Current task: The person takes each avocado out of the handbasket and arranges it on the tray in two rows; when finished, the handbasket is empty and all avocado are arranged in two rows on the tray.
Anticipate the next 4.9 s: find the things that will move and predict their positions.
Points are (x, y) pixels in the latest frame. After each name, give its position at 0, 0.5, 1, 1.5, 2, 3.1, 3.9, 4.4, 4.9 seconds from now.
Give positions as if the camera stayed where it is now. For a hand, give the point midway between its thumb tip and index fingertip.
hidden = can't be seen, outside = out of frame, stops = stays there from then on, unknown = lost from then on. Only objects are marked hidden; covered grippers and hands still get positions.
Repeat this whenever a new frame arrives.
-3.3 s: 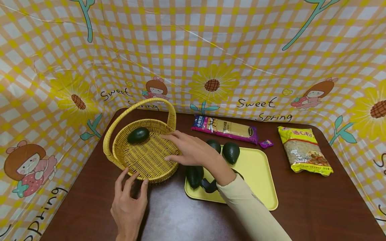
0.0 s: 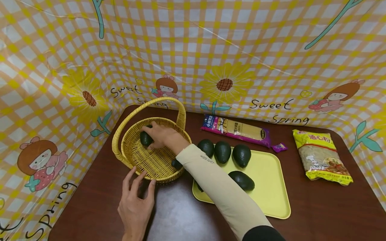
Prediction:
dark green avocado: (147, 137) (147, 137) (148, 137) (150, 136) (155, 137) (170, 145) (194, 152) (209, 154) (227, 157)
right hand: (155, 139) (154, 139) (156, 140) (158, 138) (162, 139) (176, 147) (200, 153) (215, 156) (233, 160)

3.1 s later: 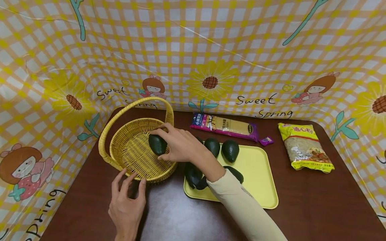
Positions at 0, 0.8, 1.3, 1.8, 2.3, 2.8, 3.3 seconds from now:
dark green avocado: (157, 144) (181, 149) (195, 151) (213, 153) (224, 156) (234, 159) (244, 163)
right hand: (165, 145) (189, 150) (203, 152) (221, 156) (232, 158) (241, 162) (251, 165)

